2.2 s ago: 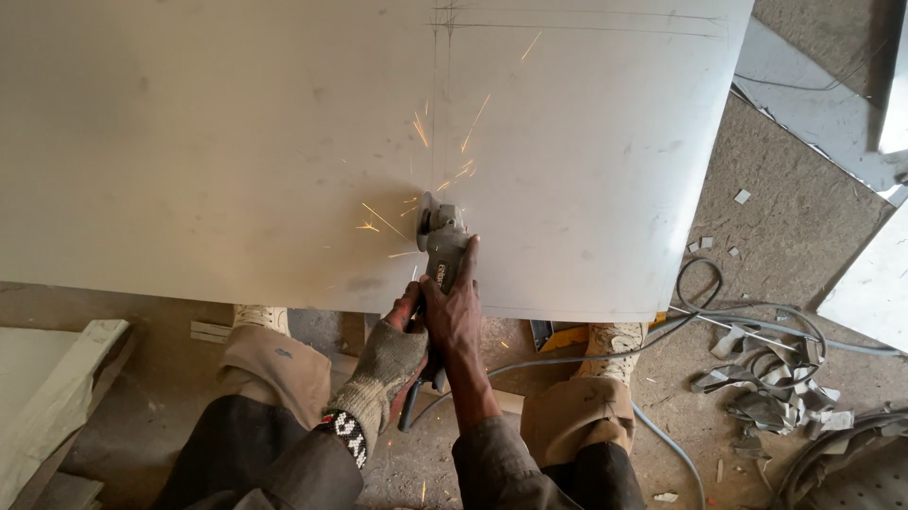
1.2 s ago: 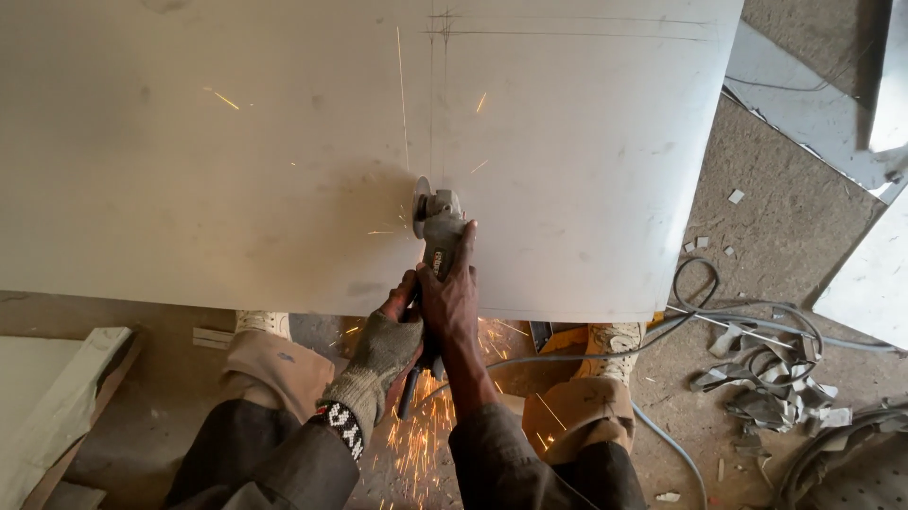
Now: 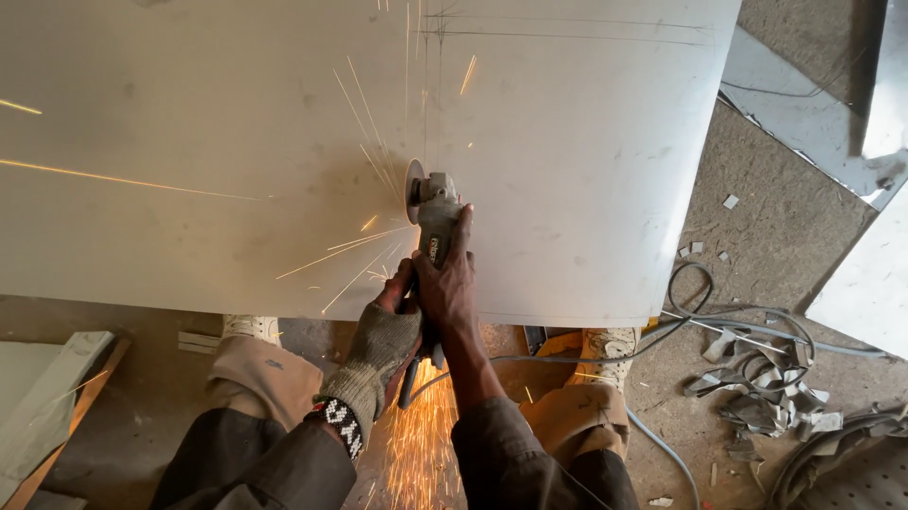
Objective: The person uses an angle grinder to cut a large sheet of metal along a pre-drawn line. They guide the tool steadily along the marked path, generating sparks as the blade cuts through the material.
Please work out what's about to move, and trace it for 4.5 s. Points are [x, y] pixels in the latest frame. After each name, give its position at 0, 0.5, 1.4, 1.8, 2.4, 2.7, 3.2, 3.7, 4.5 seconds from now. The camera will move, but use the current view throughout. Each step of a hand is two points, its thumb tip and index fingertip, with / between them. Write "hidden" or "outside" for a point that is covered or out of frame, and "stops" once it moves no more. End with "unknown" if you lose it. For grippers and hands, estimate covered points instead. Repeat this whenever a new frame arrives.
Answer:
angle grinder: [433, 241] [433, 237] [435, 230] [436, 221] [437, 216] [437, 216] [437, 197] [437, 211] [444, 193]
left hand: [424, 307]/[418, 260] [419, 301]/[415, 257] [430, 290]/[418, 245] [431, 288]/[417, 239] [430, 278]/[421, 234] [439, 276]/[428, 233] [438, 260]/[429, 218] unknown
right hand: [412, 252]/[469, 205] [414, 250]/[471, 204] [414, 241]/[473, 196] [417, 233]/[475, 186] [416, 233]/[473, 186] [416, 230]/[474, 185] [416, 215]/[474, 166] [419, 219]/[476, 175] [422, 201]/[483, 155]

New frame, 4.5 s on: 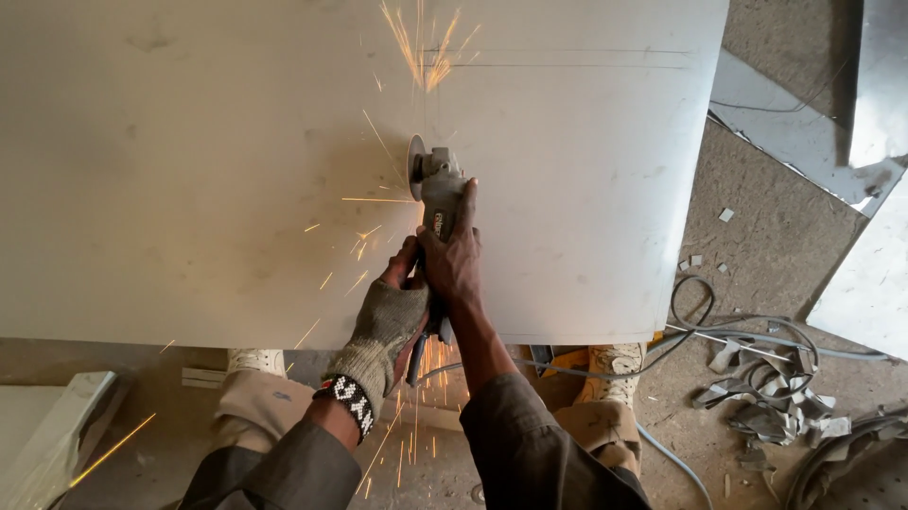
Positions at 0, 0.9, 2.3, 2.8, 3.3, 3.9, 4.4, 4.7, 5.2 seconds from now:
angle grinder: [438, 215] [439, 200] [442, 188] [446, 192] [441, 183] [440, 181] [438, 171] stops
right hand: [417, 224]/[475, 176] [417, 214]/[475, 164] [417, 200]/[475, 152] [420, 200]/[478, 153] [417, 195]/[477, 147] [418, 193]/[475, 145] [415, 185]/[475, 137] stops

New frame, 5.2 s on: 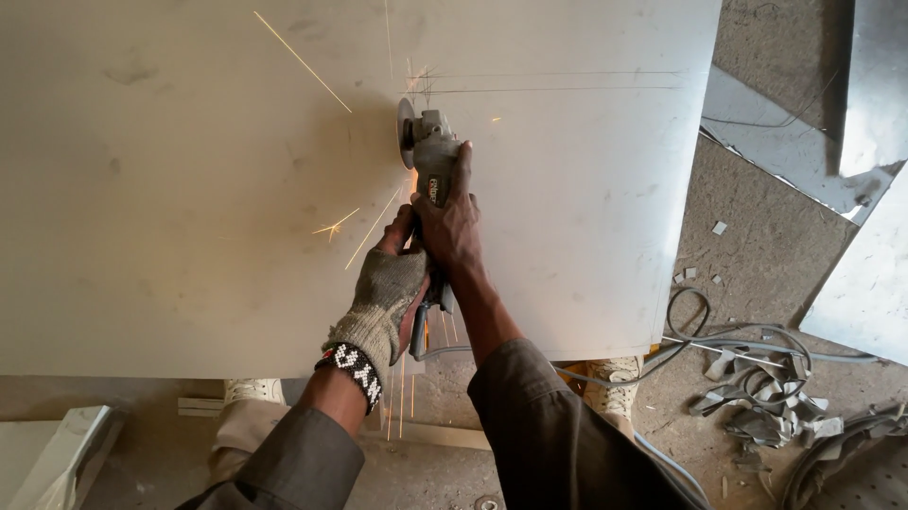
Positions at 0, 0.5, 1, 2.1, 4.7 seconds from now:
angle grinder: [433, 180] [432, 182] [438, 178] [443, 166] outside
left hand: [444, 245]/[431, 201] [445, 237]/[436, 202] [446, 233]/[431, 191] [452, 223]/[437, 184] outside
right hand: [410, 196]/[467, 144] [409, 192]/[466, 142] [415, 190]/[471, 140] [419, 180]/[478, 128] outside

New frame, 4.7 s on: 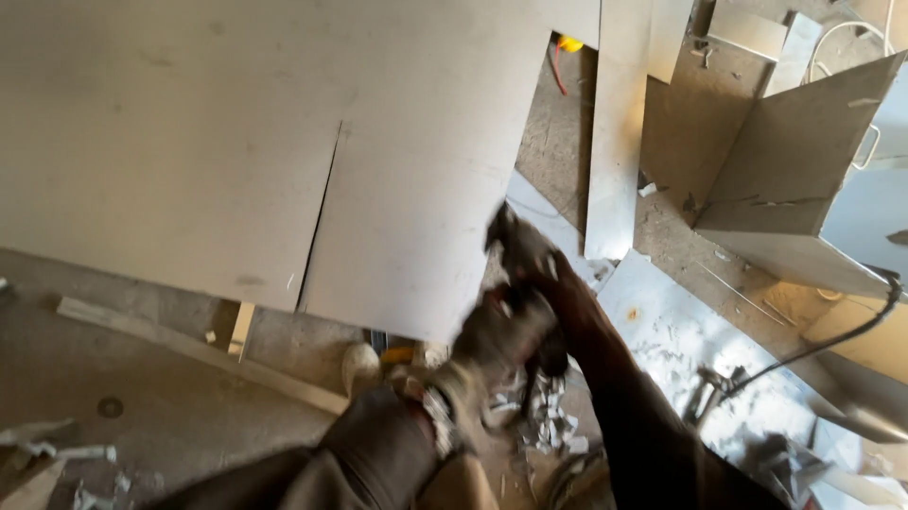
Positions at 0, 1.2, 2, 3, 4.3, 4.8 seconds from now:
angle grinder: [531, 272] [549, 112] [541, 109] [533, 175] [514, 165] [517, 162]
large metal sheet: [291, 135] [291, 135] [366, 110] [400, 120] stops
left hand: [549, 287]/[549, 302] [447, 263]/[447, 264] [452, 249]/[460, 258] [515, 191]/[526, 198] [524, 183]/[513, 187] [525, 179]/[513, 185]
right hand: [493, 259]/[521, 230] [543, 101]/[522, 86] [531, 111]/[509, 92] [521, 180]/[511, 151] [508, 177]/[495, 147] [510, 171]/[497, 142]

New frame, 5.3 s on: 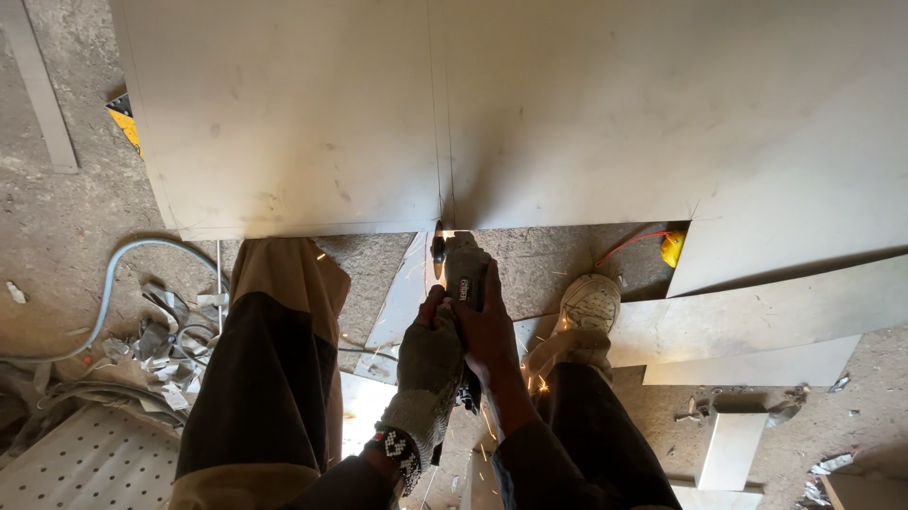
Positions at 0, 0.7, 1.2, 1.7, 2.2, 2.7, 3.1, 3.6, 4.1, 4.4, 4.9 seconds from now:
angle grinder: [465, 293] [464, 290] [472, 298] [469, 290] [467, 290] [466, 281] [467, 279] [469, 279] [473, 277] [473, 274] [476, 268]
right hand: [442, 296]/[488, 259] [444, 293]/[490, 258] [448, 301]/[495, 264] [446, 291]/[494, 255] [445, 290]/[493, 254] [446, 288]/[494, 253] [448, 291]/[495, 253] [449, 286]/[496, 247] [450, 285]/[499, 243] [452, 282]/[500, 242] [453, 275]/[501, 236]

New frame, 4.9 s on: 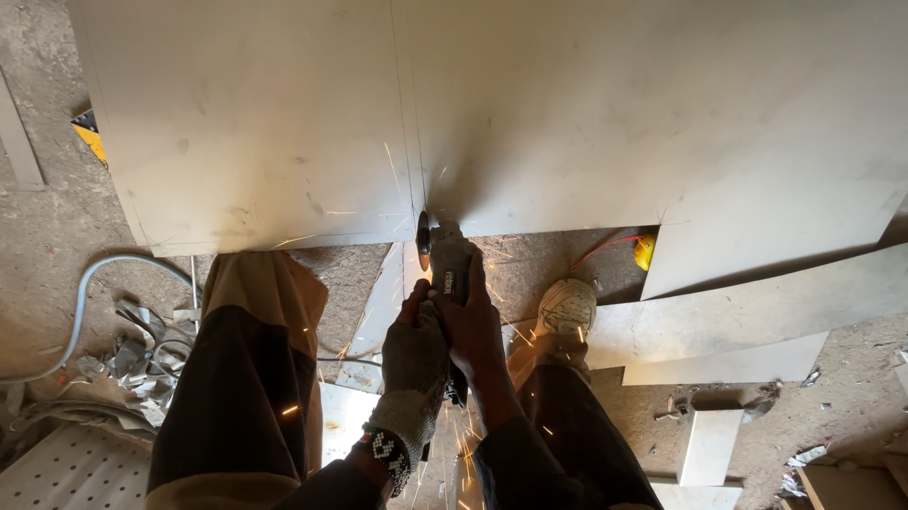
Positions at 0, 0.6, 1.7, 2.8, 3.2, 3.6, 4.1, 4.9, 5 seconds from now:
angle grinder: [450, 283] [449, 277] [443, 276] [442, 266] [442, 263] [440, 260] [439, 256] [438, 247] [439, 246]
right hand: [426, 291]/[474, 251] [426, 286]/[473, 244] [421, 286]/[472, 244] [426, 276]/[473, 232] [420, 270]/[470, 231] [418, 269]/[469, 230] [415, 263]/[468, 225] [421, 257]/[472, 213] [422, 255]/[473, 211]

